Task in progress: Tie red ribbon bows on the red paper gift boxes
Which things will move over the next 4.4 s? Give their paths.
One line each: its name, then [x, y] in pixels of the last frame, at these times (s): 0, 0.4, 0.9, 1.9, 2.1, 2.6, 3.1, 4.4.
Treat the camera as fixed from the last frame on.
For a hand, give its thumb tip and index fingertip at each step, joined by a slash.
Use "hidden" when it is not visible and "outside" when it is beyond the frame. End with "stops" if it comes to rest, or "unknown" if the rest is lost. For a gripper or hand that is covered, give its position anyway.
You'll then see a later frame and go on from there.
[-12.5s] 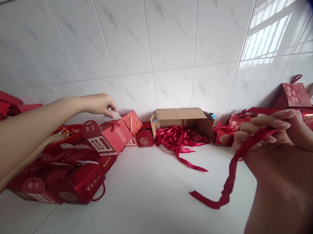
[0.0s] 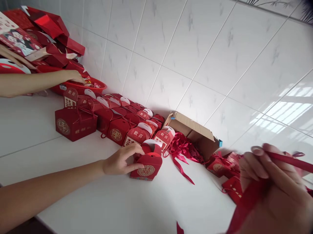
red satin ribbon: [247, 201] [232, 193] [242, 199] [199, 201] [196, 198] [197, 201] [199, 200] [189, 189]
red gift box with gold round emblem: [147, 164] [147, 164] [149, 166] [157, 186] [159, 190] [151, 183] [154, 176] hidden
left hand: [142, 163]/[143, 155] [153, 160]/[150, 158] [160, 170]/[169, 168] unknown
right hand: [252, 156]/[259, 150] [254, 148]/[245, 147] [263, 157]/[256, 160] [176, 168]/[191, 169] [174, 168]/[182, 174] [171, 172]/[181, 181] [178, 162]/[187, 172] [177, 152]/[179, 159]

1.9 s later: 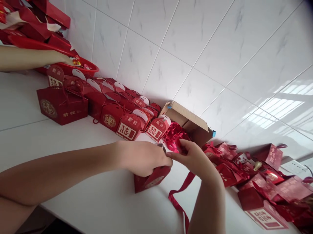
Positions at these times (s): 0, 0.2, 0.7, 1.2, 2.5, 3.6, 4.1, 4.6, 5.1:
red satin ribbon: [187, 182] [185, 180] [186, 182] [187, 182] [179, 172] [170, 170] [169, 169] [168, 167] [167, 168]
red gift box with gold round emblem: [148, 169] [150, 173] [142, 166] [146, 160] hidden [152, 158] [152, 158] stops
right hand: [168, 153]/[182, 154] [165, 154]/[173, 159] [163, 156]/[172, 165] [170, 148]/[178, 157] [170, 138]/[171, 146] [174, 150]/[172, 153] [171, 149]/[168, 151] [171, 143]/[168, 141] [184, 133]/[183, 133]

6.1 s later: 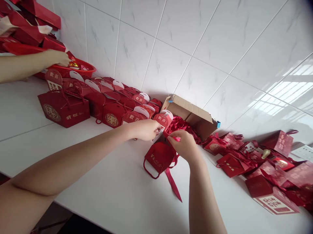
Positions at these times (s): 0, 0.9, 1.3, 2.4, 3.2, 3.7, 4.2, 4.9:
red satin ribbon: [174, 162] [174, 166] [174, 168] [170, 182] [175, 164] [171, 161] [169, 158] [173, 160]
red gift box with gold round emblem: [160, 155] [160, 157] [160, 159] [161, 159] [165, 154] [161, 183] stops
left hand: [159, 134]/[156, 137] [158, 136]/[158, 138] [159, 136]/[156, 141] [161, 140]/[159, 137] [163, 140]/[168, 138] [152, 142]/[153, 143] [146, 139]/[149, 139] [146, 143]/[149, 143]
right hand: [169, 137]/[168, 138] [168, 140]/[164, 141] [166, 141]/[162, 142] [170, 147]/[168, 146] [175, 156]/[171, 151] [191, 172]/[191, 159] [193, 176]/[190, 170] [197, 167]/[194, 177]

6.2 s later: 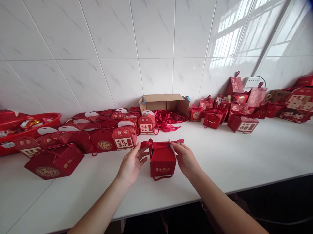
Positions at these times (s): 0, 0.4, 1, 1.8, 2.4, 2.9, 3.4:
red satin ribbon: [162, 143] [162, 143] [163, 143] [142, 131] [145, 130] [145, 126] [147, 123]
left hand: [141, 144]/[145, 144] [139, 144]/[143, 144] [137, 145]/[138, 145] [132, 101]/[138, 105] [144, 98]/[145, 102] [139, 84]/[143, 86] [158, 96]/[151, 87]
right hand: [173, 143]/[173, 146] [177, 139]/[177, 142] [180, 138]/[181, 140] [185, 103]/[187, 104] [179, 87]/[180, 91] [173, 93]/[173, 95] [163, 99]/[166, 102]

